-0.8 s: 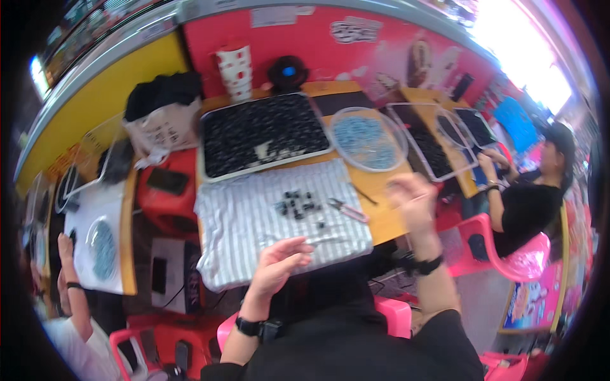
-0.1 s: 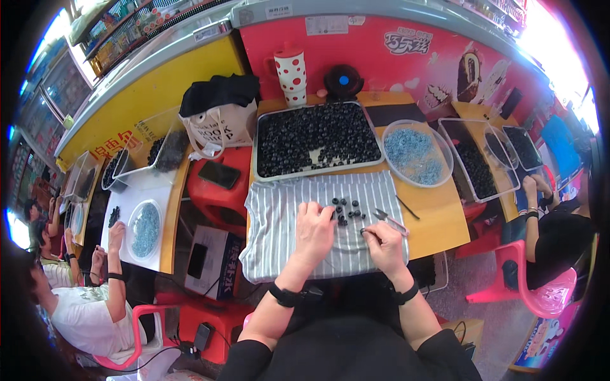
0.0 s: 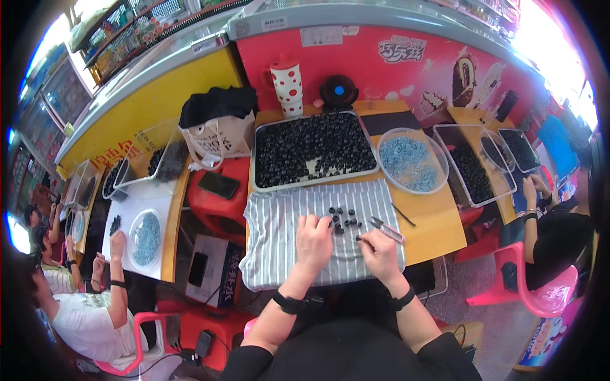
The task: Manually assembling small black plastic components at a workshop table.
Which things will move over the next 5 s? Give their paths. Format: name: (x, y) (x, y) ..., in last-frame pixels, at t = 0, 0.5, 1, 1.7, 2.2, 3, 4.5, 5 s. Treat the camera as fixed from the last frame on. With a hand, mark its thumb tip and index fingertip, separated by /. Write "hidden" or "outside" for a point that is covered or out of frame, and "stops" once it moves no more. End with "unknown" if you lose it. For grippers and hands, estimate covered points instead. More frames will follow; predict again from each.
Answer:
small black plastic cap: hidden hidden hidden (320, 227) (294, 245) (319, 256) (328, 257) (329, 258)
left hand: (329, 230)/(329, 221) (329, 227)/(328, 221) (328, 230)/(328, 223) (320, 230)/(320, 224) (295, 249)/(293, 241) (321, 263)/(321, 248) (325, 260)/(328, 252) (325, 261)/(328, 252)
right hand: (362, 243)/(363, 241) (357, 240)/(359, 234) (356, 244)/(360, 241) (365, 240)/(366, 233) (328, 226)/(327, 224) (337, 261)/(339, 256) (366, 229)/(367, 224) (334, 264)/(339, 262)

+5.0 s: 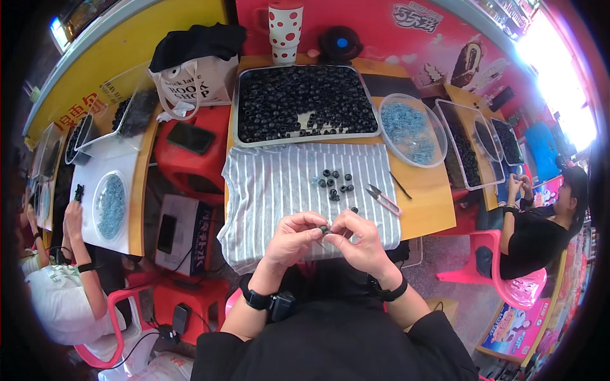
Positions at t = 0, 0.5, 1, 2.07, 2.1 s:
right hand: (329, 237)/(336, 234) (329, 239)/(336, 237) (329, 238)/(338, 236) (362, 228)/(360, 217) (379, 218)/(379, 207)

